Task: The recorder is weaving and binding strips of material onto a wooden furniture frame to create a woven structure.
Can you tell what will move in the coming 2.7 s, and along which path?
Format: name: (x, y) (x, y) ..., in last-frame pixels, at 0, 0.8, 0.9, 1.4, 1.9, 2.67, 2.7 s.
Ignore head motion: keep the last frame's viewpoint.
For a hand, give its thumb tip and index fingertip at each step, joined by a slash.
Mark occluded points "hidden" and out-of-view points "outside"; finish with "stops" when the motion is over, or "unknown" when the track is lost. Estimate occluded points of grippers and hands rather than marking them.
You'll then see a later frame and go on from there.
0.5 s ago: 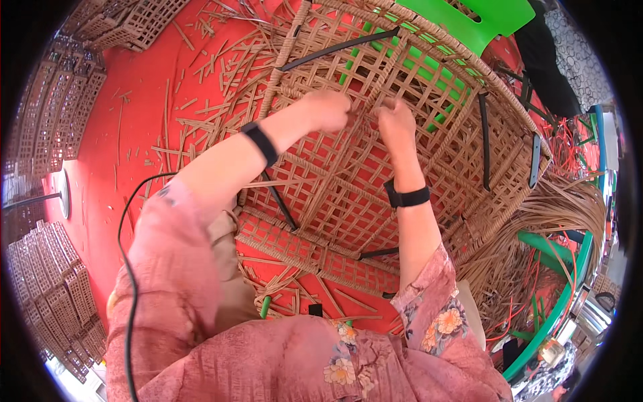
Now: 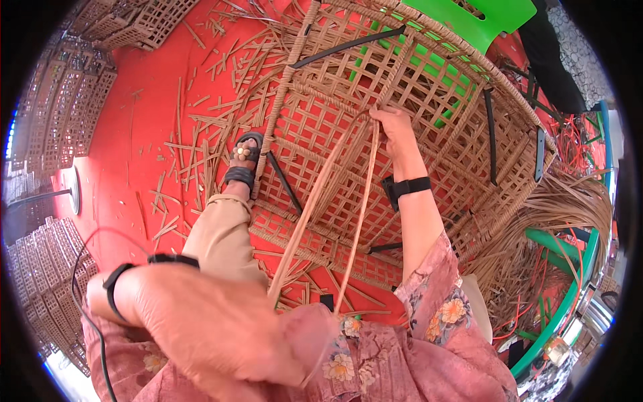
long tan weaving strip: (327, 179) (377, 118) (379, 124) (376, 108) (386, 103) stops
left hand: (270, 386)/(249, 358) (368, 85)/(364, 83) (368, 90)/(364, 86) (380, 112)/(372, 107) (382, 107)/(375, 105) (373, 104)/(377, 101) (371, 105)/(374, 102)
right hand: (374, 111)/(373, 111) (380, 112)/(378, 109) (382, 113)/(380, 109) (383, 116)/(380, 114) (390, 110)/(391, 102) (388, 109)/(393, 90) (387, 108)/(391, 90)

